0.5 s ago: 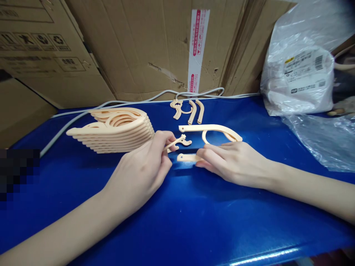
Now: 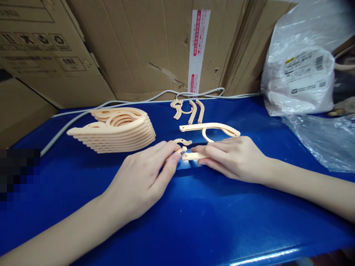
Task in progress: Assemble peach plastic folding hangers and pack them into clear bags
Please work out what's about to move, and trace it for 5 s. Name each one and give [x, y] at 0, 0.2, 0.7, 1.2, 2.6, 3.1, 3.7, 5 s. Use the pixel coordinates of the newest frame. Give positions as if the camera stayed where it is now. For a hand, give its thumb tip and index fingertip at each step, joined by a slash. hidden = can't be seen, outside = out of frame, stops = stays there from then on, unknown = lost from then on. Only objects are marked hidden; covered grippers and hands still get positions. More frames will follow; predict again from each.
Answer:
peach folding hanger body with hook: [216, 135] [216, 133] [215, 133] [214, 137] [211, 141] [211, 141] [209, 141] [209, 150]
peach hanger extension piece: [179, 151] [179, 155] [179, 156] [178, 163] [176, 171] [175, 174] [176, 177] [174, 173]
left hand: [178, 155]/[182, 159] [177, 157]/[181, 168] [177, 154]/[177, 174] [185, 166]/[168, 172] [181, 172]/[170, 178] [180, 172]/[170, 180] [181, 175]/[169, 183] [181, 167]/[176, 168]
right hand: [200, 161]/[196, 154] [200, 161]/[196, 153] [201, 163]/[194, 153] [200, 165]/[193, 158] [198, 171]/[192, 163] [198, 171]/[192, 163] [198, 173]/[193, 165] [205, 139]/[200, 140]

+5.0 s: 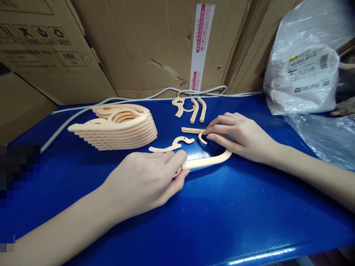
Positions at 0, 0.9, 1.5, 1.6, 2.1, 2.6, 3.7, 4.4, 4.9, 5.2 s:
peach folding hanger body with hook: [213, 148] [218, 157] [218, 154] [218, 154] [218, 152] [206, 156] [208, 195] [201, 180] [182, 171] [180, 163]
peach hanger extension piece: [178, 171] [166, 143] [202, 165] [202, 165] [205, 164] [198, 168] hidden hidden hidden hidden
peach hanger extension piece: [174, 145] [174, 145] [174, 145] [174, 145] [174, 145] [174, 145] [187, 146] [214, 110] [237, 129] [212, 139]
left hand: [185, 165]/[179, 165] [180, 193]/[183, 198] [182, 174]/[190, 180] [190, 182]/[192, 181] [190, 182]/[193, 181] [189, 176]/[196, 177] [183, 178]/[194, 191] [193, 185]/[183, 184] [172, 162]/[184, 164] [169, 156]/[183, 157]
right hand: [208, 137]/[203, 138] [210, 134]/[208, 138] [211, 131]/[209, 134] [211, 130]/[208, 133] [212, 131]/[205, 131] [211, 144]/[201, 147] [203, 147]/[202, 146] [230, 105]/[229, 113] [237, 97]/[229, 111] [207, 143]/[205, 145]

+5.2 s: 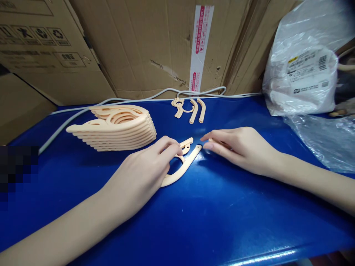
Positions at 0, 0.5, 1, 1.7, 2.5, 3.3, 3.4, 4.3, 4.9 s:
peach folding hanger body with hook: [179, 164] [173, 169] [181, 174] [184, 158] [185, 159] [186, 161] [186, 161] [186, 164] [187, 166]
peach hanger extension piece: [211, 140] [217, 149] [207, 142] [212, 150] [210, 153] [215, 159] [215, 160] [217, 161] [219, 164]
left hand: [168, 157]/[182, 159] [166, 154]/[180, 150] [193, 189]/[190, 176] [189, 168]/[185, 168] [189, 168]/[189, 167] [189, 171]/[190, 165] [189, 173]/[189, 167] [190, 175]/[189, 169] [190, 177]/[186, 179]
right hand: [206, 145]/[204, 146] [206, 156]/[205, 158] [207, 146]/[199, 145] [203, 159]/[206, 161] [206, 159]/[205, 155] [205, 163]/[198, 152] [206, 164]/[197, 154] [205, 166]/[199, 158] [204, 168]/[202, 164]

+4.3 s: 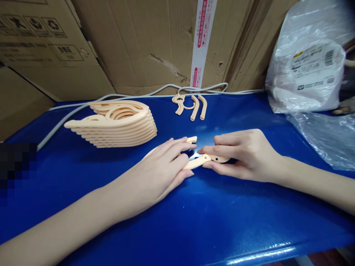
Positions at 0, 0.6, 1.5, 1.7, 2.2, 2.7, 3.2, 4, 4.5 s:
peach folding hanger body with hook: [187, 160] [189, 163] [177, 168] [178, 169] [177, 168] [176, 170] [177, 170] [181, 169] [183, 171]
peach hanger extension piece: [219, 158] [221, 161] [222, 158] [206, 156] [200, 154] [195, 176] [185, 186] hidden hidden
left hand: [191, 172]/[190, 166] [191, 174]/[187, 176] [171, 149]/[181, 147] [171, 150]/[180, 148] [170, 150]/[179, 145] [170, 149]/[179, 142] [169, 149]/[177, 147] [172, 154]/[177, 156] [174, 157]/[183, 163]
right hand: [206, 163]/[201, 154] [206, 165]/[203, 161] [223, 174]/[217, 177] [222, 171]/[213, 179] [227, 160]/[210, 172] [212, 201]/[206, 189] [211, 201]/[195, 195] [203, 169]/[196, 163] [202, 164]/[196, 158]

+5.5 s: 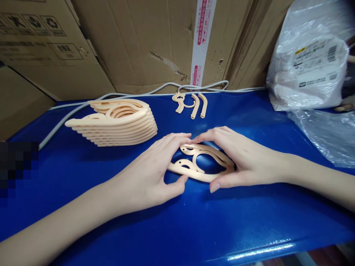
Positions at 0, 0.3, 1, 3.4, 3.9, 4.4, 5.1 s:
peach folding hanger body with hook: [203, 160] [199, 162] [200, 164] hidden hidden [106, 105] [106, 105]
left hand: [182, 173]/[194, 146] [198, 188]/[193, 142] [201, 186]/[201, 152] unknown
right hand: [207, 192]/[191, 146] [206, 190]/[188, 140] [209, 144]/[201, 131] [201, 154]/[188, 137] stops

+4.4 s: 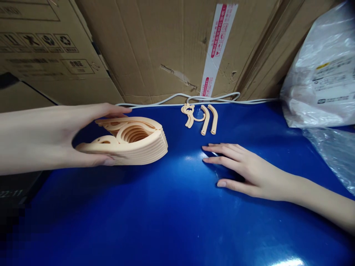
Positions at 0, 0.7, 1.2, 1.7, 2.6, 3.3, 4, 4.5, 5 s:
pair of curved peach hanger arms: [211, 119] [211, 119] [211, 119] [211, 119] [211, 117] [219, 119] [231, 126] [224, 127] [211, 158]
left hand: [120, 157]/[126, 111] [123, 151]/[128, 109] unknown
right hand: [218, 185]/[202, 163] [218, 185]/[202, 163] [217, 183]/[203, 162] [217, 184]/[203, 164] [213, 167]/[202, 143] [226, 139]/[222, 134] [246, 139]/[236, 129] [237, 140]/[225, 129] [231, 171]/[213, 164]

